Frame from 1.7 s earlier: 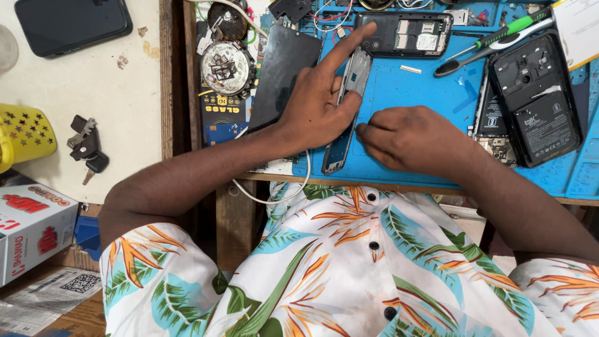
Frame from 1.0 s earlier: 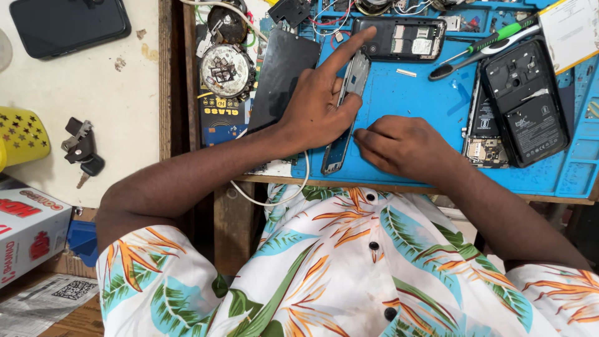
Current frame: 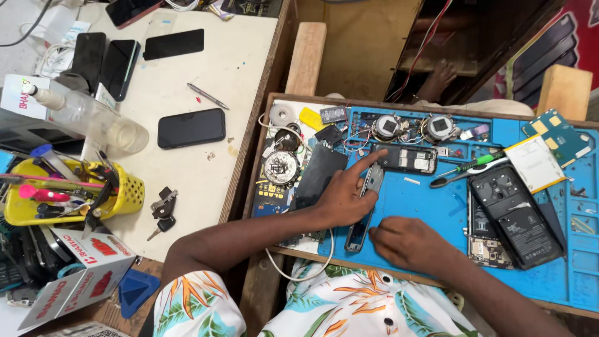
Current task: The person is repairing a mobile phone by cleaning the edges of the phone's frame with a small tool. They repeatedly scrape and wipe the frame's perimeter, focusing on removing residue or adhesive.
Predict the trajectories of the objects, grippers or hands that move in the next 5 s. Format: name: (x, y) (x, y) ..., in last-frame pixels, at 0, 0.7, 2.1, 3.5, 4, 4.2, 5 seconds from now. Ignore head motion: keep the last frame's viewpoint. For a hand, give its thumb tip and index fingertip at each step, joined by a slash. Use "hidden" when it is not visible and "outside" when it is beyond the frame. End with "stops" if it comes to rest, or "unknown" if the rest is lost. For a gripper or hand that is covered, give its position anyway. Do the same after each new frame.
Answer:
right hand: (378, 249)/(375, 238) (376, 259)/(377, 254) (384, 219)/(380, 205) (374, 255)/(364, 240) (382, 251)/(363, 232) (378, 252)/(361, 235) (372, 244)/(367, 238)

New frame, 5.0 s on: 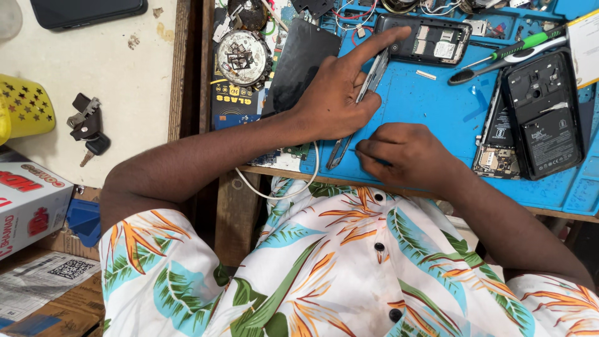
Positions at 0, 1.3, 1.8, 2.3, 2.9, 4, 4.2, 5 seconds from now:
right hand: (364, 159)/(359, 153) (375, 164)/(355, 150) (360, 159)/(349, 152) (356, 148)/(360, 138) (364, 158)/(354, 152) (365, 159)/(360, 158) (365, 166)/(355, 164) (366, 171)/(354, 167)

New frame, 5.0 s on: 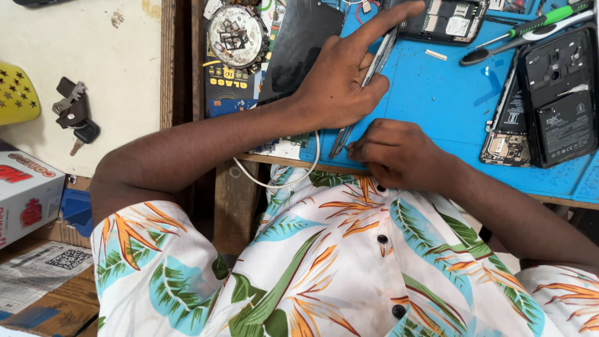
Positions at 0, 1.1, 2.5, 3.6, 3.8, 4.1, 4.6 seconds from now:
grey and black phone frame: (364, 92) (364, 93) (371, 92) (397, 88) (395, 76) (392, 83) (400, 111)
small metal scraper blade: (346, 147) (345, 152) hidden (425, 105) (405, 137) (413, 110) (420, 109)
left hand: (370, 77)/(407, 8) (371, 76)/(408, 5) (372, 77)/(410, 7) (390, 70)/outside (385, 53)/outside (389, 63)/outside (396, 94)/(412, 2)
right hand: (370, 161)/(357, 157) (369, 171)/(355, 163) (379, 130)/(377, 130) (403, 119)/(403, 112) (390, 160)/(390, 150) (430, 112)/(415, 94) (429, 117)/(437, 106)

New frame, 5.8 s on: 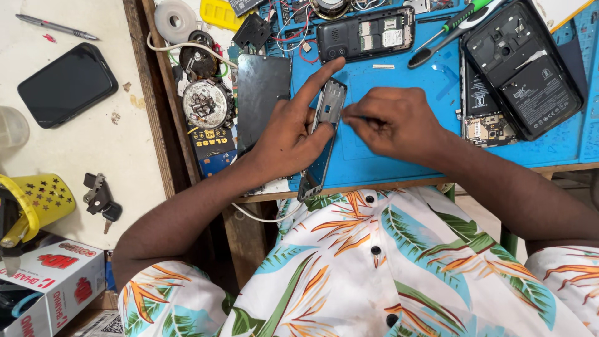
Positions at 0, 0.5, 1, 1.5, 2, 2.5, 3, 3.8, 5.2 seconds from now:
small metal scraper blade: (348, 115) hidden hidden hidden hidden hidden hidden hidden (345, 93)
left hand: (324, 126)/(335, 57) (320, 127)/(333, 57) (316, 125)/(329, 55) (315, 123)/(326, 52) stops
right hand: (349, 121)/(347, 116) (354, 95)/(352, 92) (359, 80)/(361, 80) (350, 93)/(349, 87) (350, 90)/(351, 85) (351, 94)/(348, 90) (351, 98)/(350, 97) (357, 112)/(345, 108) (352, 104)/(351, 95)

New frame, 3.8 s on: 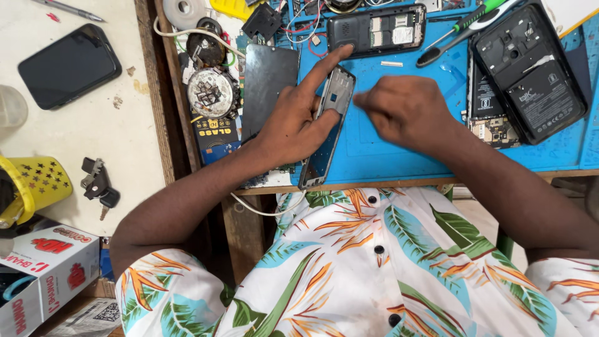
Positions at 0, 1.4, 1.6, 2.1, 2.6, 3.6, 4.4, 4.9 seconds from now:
small metal scraper blade: hidden (359, 88) (358, 88) (358, 91) (356, 98) (351, 115) (356, 107) (354, 106)
left hand: (329, 115)/(342, 46) (331, 116)/(341, 47) (331, 115)/(340, 48) (331, 115)/(342, 48) (332, 114)/(339, 52) (330, 112)/(337, 52) stops
right hand: (370, 108)/(358, 103) (366, 99)/(365, 90) (367, 94)/(366, 87) (364, 101)/(364, 94) (368, 105)/(367, 99) (363, 124)/(359, 118) (365, 109)/(360, 99) (361, 106)/(359, 102)

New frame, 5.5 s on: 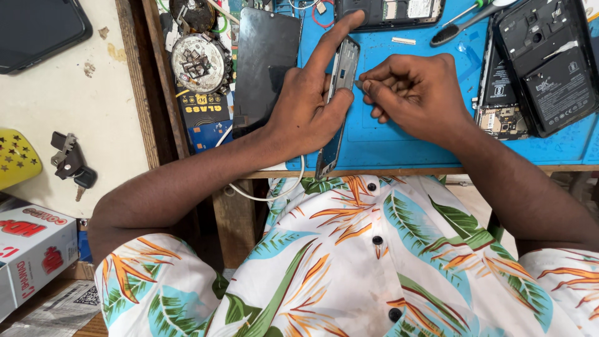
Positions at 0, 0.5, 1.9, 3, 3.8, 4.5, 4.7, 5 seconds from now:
small metal scraper blade: (358, 84) (358, 87) (355, 106) (358, 100) (354, 113) (356, 104) (356, 105) (354, 109)
right hand: (369, 84)/(364, 84) (366, 89)/(362, 89) (365, 110)/(366, 110) (367, 101)/(364, 101) (366, 117)/(363, 115) (364, 108)/(365, 106) (363, 109)/(365, 108) (364, 112)/(364, 112)

